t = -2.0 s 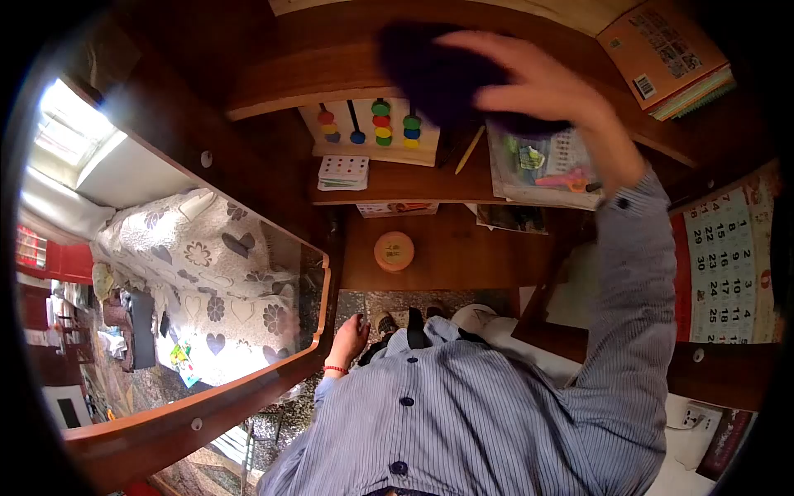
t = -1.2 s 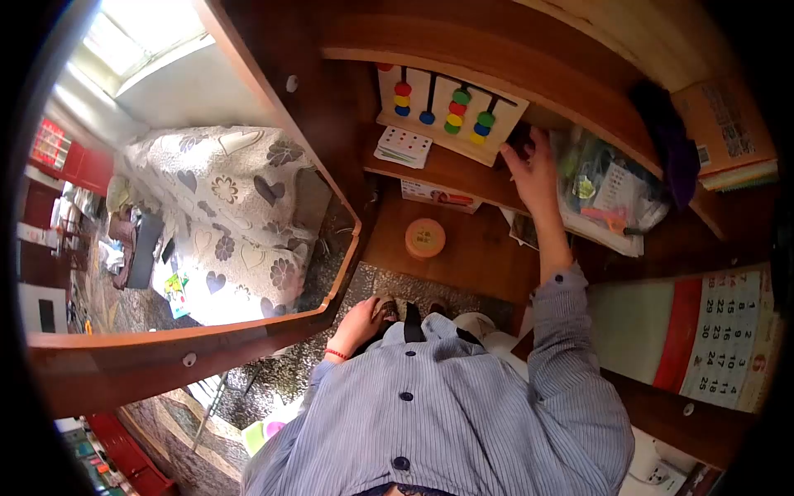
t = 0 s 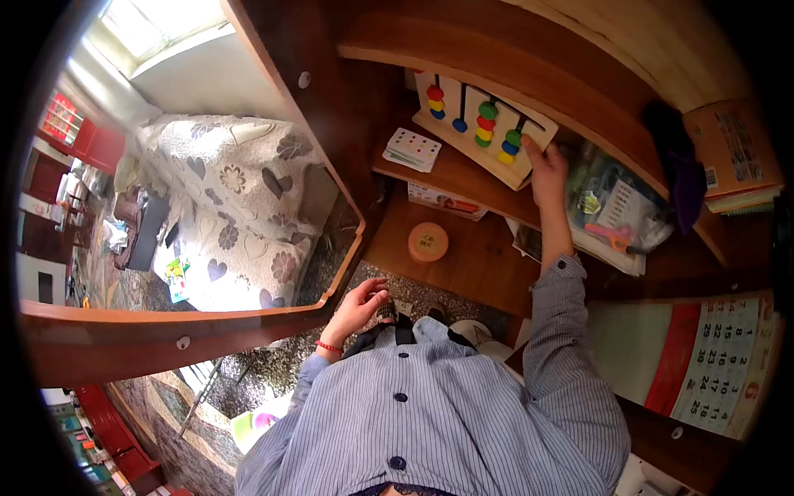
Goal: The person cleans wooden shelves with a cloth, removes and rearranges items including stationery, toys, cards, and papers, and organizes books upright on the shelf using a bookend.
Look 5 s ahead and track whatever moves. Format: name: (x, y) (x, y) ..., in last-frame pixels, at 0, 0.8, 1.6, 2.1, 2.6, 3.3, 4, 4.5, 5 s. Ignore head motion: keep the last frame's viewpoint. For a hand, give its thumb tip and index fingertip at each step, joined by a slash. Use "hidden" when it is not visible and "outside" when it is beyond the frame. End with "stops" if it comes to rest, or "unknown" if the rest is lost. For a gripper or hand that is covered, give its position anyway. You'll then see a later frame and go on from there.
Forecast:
wooden bead puzzle board: (478, 125) (459, 113) (464, 117) stops
stack of dotted cards: (412, 149) (412, 149) (403, 148) (394, 148) outside (532, 39) (544, 54) (538, 56) (456, 242)
left hand: (384, 293)/(386, 281) (394, 277)/(392, 261) (391, 293)/(390, 276) (393, 288)/(391, 272) (402, 100)/(372, 35) (512, 35)/(505, 5) (526, 21)/(514, 19) (529, 45)/(521, 15) (466, 295)/(483, 207)
right hand: (525, 139)/(525, 135) (511, 120)/(509, 114) (411, 173)/(422, 148) (403, 168)/(409, 141) (518, 45)/outside (545, 66)/(548, 7) (558, 72)/(548, 24) (566, 68)/(554, 27) (467, 267)/(466, 207)

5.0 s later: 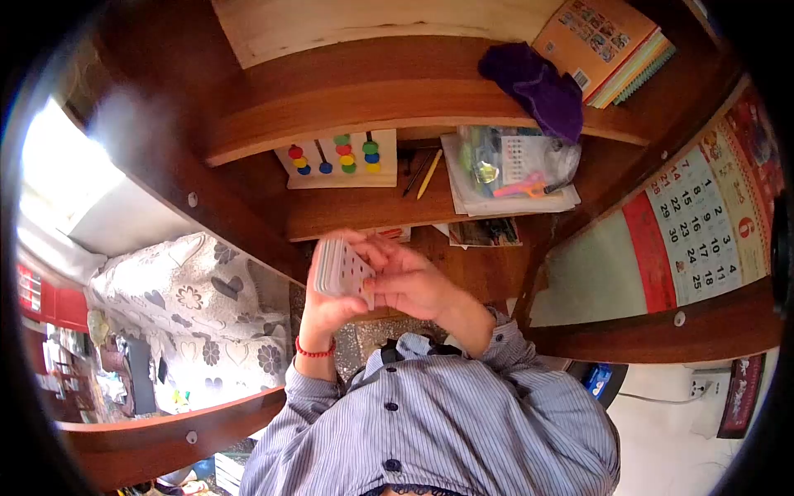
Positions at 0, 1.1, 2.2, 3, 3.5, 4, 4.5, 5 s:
stack of dotted cards: (344, 270) (325, 322) (366, 292) (430, 194) (406, 231) (414, 168) (360, 137) (290, 103)
clear plastic stationery bag: (517, 161) (515, 162) (499, 171) (503, 170) (500, 199) (488, 164) (475, 260) (355, 113)
left hand: (365, 307)/(357, 232) (324, 305)/(333, 302) (371, 273)/(377, 275) (440, 178)/(442, 171) (427, 223)/(415, 197) (435, 167)/(425, 151) (383, 280)/(371, 243) (219, 204)/(201, 155)
right hand: (370, 285)/(351, 238) (543, 166)/(583, 152) (548, 170)/(560, 166) (552, 157)/(562, 165) (554, 205)/(565, 195) (558, 150)/(565, 146) (530, 282)/(553, 262) (557, 140)/(576, 110)

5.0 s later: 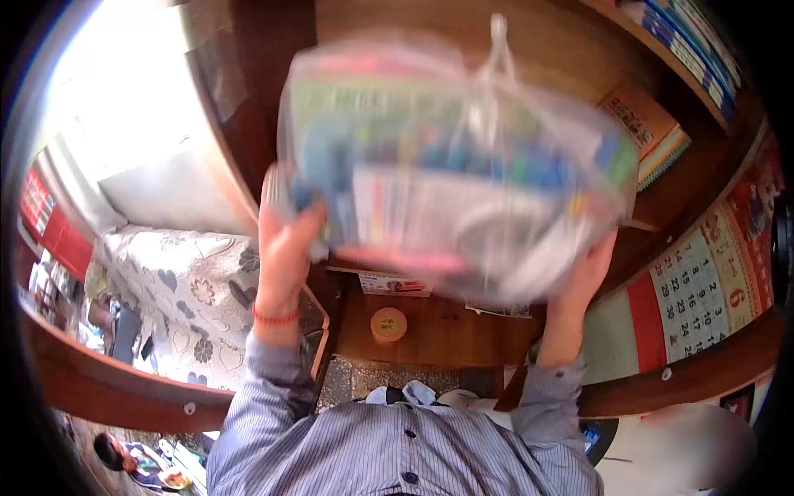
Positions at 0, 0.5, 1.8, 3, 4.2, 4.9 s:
stack of dotted cards: (371, 145) (315, 96) (311, 111) stops
clear plastic stationery bag: (453, 174) (415, 89) (404, 96) (398, 120) (386, 124) (392, 121)
yellow and black pens: (468, 235) (468, 235) (468, 235) (466, 244) (490, 213) (450, 210)
left hand: (318, 207)/(311, 163) (330, 105)/(309, 93) (337, 115)/(315, 109) stops
right hand: (579, 220)/(597, 198) (489, 85)/(505, 88) (554, 283)/(548, 289) (455, 235)/(467, 233) (481, 225)/(487, 221) (449, 214)/(450, 198)

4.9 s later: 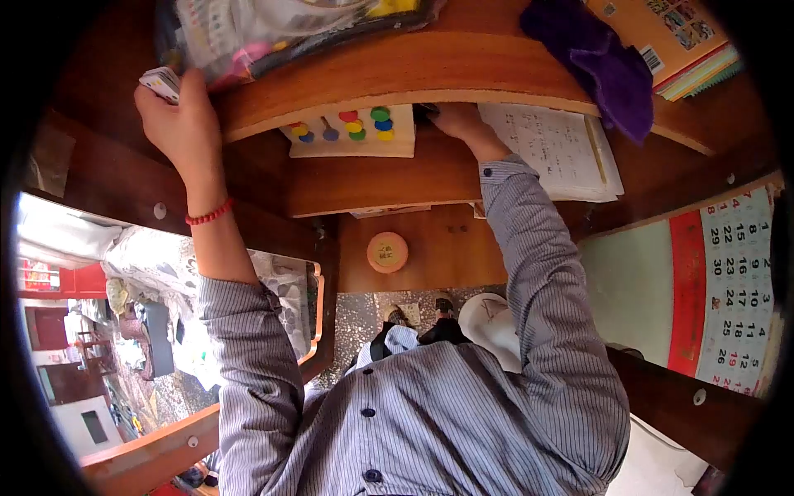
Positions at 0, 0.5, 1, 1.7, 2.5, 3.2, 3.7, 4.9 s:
stack of dotted cards: (161, 84) (162, 83) (161, 83) (163, 83) (391, 271) (321, 404) hidden hidden
clear plastic stationery bag: (292, 27) (290, 29) (291, 29) (313, 33) (336, 11) outside stops
yellow and black pens: (431, 110) (431, 123) (538, 157) (542, 193) (452, 270) (463, 266) (425, 270) (445, 278)
flat black plastic strip: hidden hidden (498, 129) (488, 153) (386, 225) (326, 378) hidden hidden
left hand: (190, 66)/(173, 69) (189, 69)/(173, 70) (191, 67)/(172, 71) (190, 68)/(173, 76) (383, 235)/(397, 228) (319, 384)/(334, 378) (308, 417)/(319, 414) (349, 398)/(346, 391)
right hand: (431, 115)/(431, 94) (429, 133)/(436, 120) (516, 155)/(518, 148) (510, 191)/(525, 161) (426, 257)/(425, 225) (437, 271)/(443, 267) (405, 270)/(408, 268) (427, 271)/(426, 269)

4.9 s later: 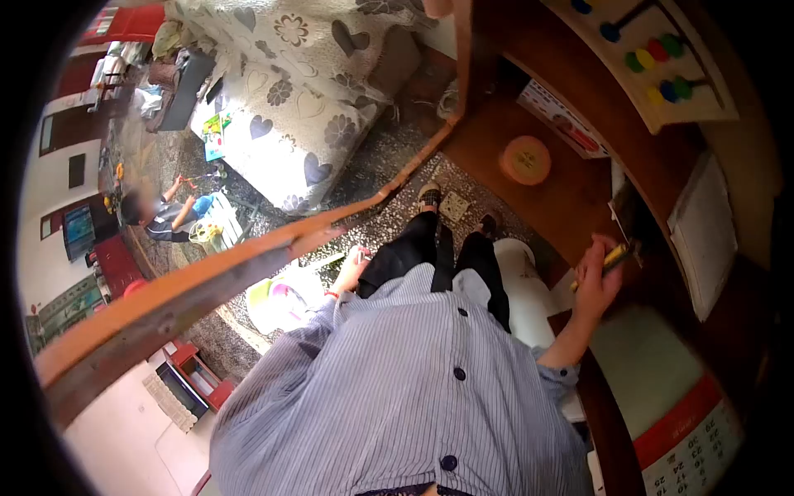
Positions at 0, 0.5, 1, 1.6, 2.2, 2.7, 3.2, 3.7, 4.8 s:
stack of dotted cards: hidden hidden hidden hidden (431, 229) (640, 228) (625, 213) (653, 209) (694, 259)
yellow and black pens: (604, 264) (534, 224) (537, 246) (548, 241) (660, 265) (677, 272) (662, 237) (709, 247) (694, 303)
left hand: (366, 261)/(368, 253) (366, 291)/(365, 283) (358, 272)/(356, 264) (358, 262)/(357, 253) (434, 235)/(438, 219) (658, 192)/(667, 179) (643, 203)/(656, 178) (673, 193)/(679, 169) (681, 255)/(700, 220)
right hand: (596, 242)/(593, 236) (519, 218)/(518, 218) (521, 240)/(519, 240) (537, 233)/(529, 226) (672, 245)/(663, 193) (683, 251)/(676, 230) (656, 227)/(660, 201) (702, 244)/(695, 223) (689, 298)/(709, 283)

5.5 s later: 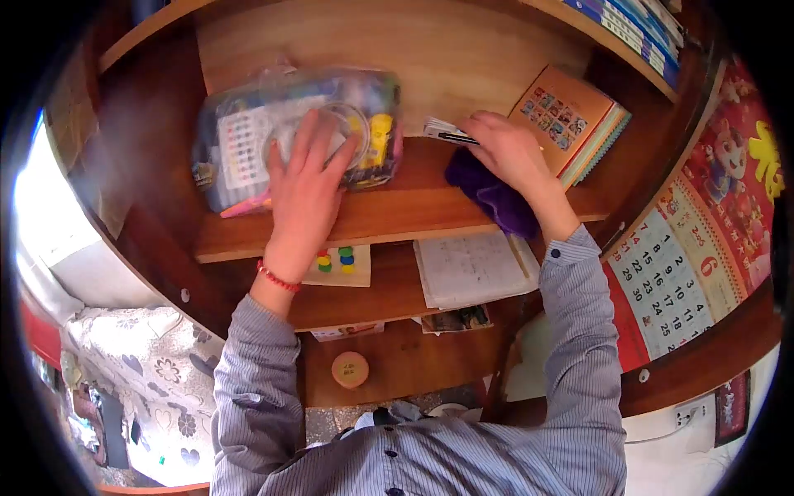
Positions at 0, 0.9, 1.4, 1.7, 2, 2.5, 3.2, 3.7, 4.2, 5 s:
wooden bead puzzle board: (329, 264) (329, 264) (329, 264) (329, 264) (329, 264) (329, 264) (329, 264) (329, 264) (329, 264) (355, 360)
stack of dotted cards: (443, 130) (595, 204) (592, 183) (587, 182) (585, 183) (592, 184) (602, 186) stops
yellow and black pens: (458, 138) (621, 207) (605, 166) (602, 166) (599, 167) (593, 171) (570, 153) (423, 138) (426, 144) (426, 144)
left hand: (335, 185)/(354, 140) (356, 195)/(360, 156) (357, 197)/(360, 155) (358, 195)/(362, 154) (360, 194)/(362, 154) (359, 192)/(361, 154) (358, 193)/(358, 157) (345, 196)/(342, 159) (307, 334)/(301, 323) (307, 363)/(293, 351)
right hand: (476, 145)/(465, 125) (609, 210)/(612, 209) (598, 180)/(606, 185) (593, 171)/(600, 175) (594, 171)/(601, 172) (591, 174)/(596, 165) (558, 147)/(564, 145) (431, 151)/(426, 124) (358, 260)/(370, 243) (411, 364)/(407, 352)

